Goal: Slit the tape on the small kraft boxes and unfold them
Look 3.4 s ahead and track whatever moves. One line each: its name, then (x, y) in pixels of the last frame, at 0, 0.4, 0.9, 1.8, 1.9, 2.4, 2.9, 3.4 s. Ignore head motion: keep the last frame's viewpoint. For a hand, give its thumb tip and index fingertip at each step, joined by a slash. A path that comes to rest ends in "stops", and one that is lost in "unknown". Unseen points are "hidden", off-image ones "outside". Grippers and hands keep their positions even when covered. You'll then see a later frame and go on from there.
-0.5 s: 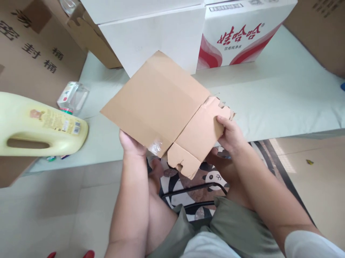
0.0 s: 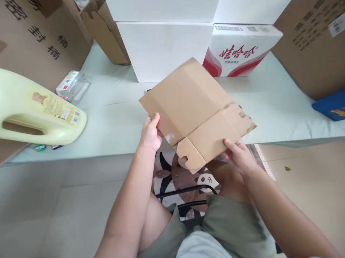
flattened kraft box: (197, 115) (311, 105) (281, 47) hidden hidden hidden hidden hidden
open kraft box with notched flaps: (105, 36) (105, 36) (105, 36) (105, 36) (105, 36) (126, 74) (188, 120) (181, 123)
left hand: (159, 110)/(159, 113) (166, 114)/(169, 117) (162, 111)/(167, 115) (113, 117)/(121, 121) (113, 117)/(121, 121) (83, 127)/(90, 131) (132, 128)/(137, 107) (151, 120)/(159, 124)
right hand: (227, 137)/(228, 144) (311, 138)/(326, 145) (289, 81)/(294, 79) (119, 82)/(114, 79) (91, 74)/(86, 67) (125, 83)/(119, 84) (206, 122)/(206, 110) (217, 126)/(204, 123)

